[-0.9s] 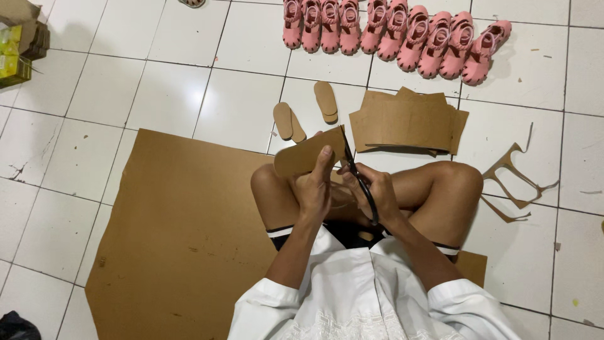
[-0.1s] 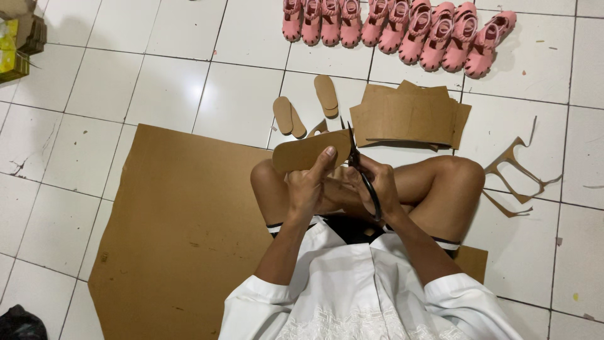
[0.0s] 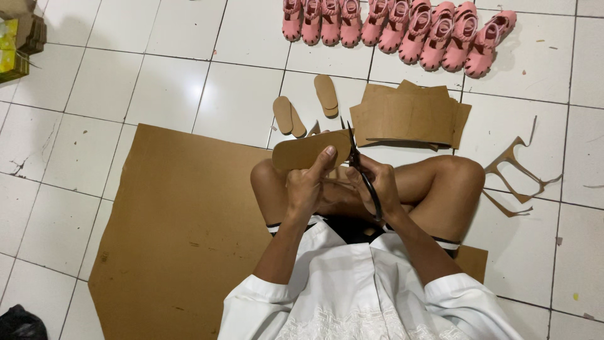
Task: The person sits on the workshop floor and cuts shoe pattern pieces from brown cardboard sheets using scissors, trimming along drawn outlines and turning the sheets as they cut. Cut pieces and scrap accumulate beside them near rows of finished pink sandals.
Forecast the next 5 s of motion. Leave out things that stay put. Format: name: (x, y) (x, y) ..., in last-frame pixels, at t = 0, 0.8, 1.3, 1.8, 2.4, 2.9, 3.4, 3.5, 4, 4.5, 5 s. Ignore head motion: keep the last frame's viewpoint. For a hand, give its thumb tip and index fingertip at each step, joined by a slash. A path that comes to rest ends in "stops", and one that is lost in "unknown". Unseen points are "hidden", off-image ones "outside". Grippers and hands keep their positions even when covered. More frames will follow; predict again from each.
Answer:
brown cardboard insole piece: (312, 151) (312, 148) (312, 144) (312, 136) stops
right hand: (345, 168)/(347, 170) (348, 172)/(347, 164) (349, 176)/(348, 166) (344, 170)/(346, 169) (345, 172)/(345, 163) (342, 172)/(348, 171) (345, 174)/(347, 170) (345, 175)/(347, 170) (346, 177)/(348, 168) (346, 180)/(351, 177) (348, 183)/(351, 182)

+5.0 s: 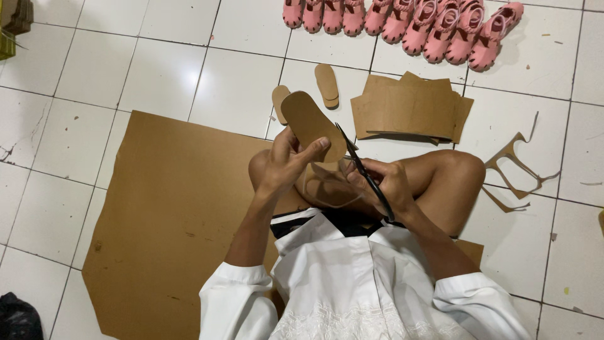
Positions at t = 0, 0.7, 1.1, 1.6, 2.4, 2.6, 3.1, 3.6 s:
black scissors: (361, 168) (364, 170) (364, 171) (365, 172) (418, 169) (426, 168) (418, 180) (411, 187)
brown cardboard insole piece: (312, 127) (313, 126) (314, 128) (316, 130) (353, 135) (355, 132) (344, 140) (334, 151)
left hand: (326, 141)/(323, 133) (326, 142)/(324, 131) (324, 142)/(323, 130) (328, 144)/(325, 137) (369, 137)/(366, 125) (375, 137)/(364, 122) (372, 155)/(359, 139) (364, 167)/(353, 150)
right hand: (348, 176)/(351, 175) (352, 175)/(356, 173) (352, 178)/(358, 176) (353, 180)/(355, 167) (392, 173)/(407, 156) (403, 183)/(431, 152) (401, 206)/(424, 167) (396, 213)/(417, 172)

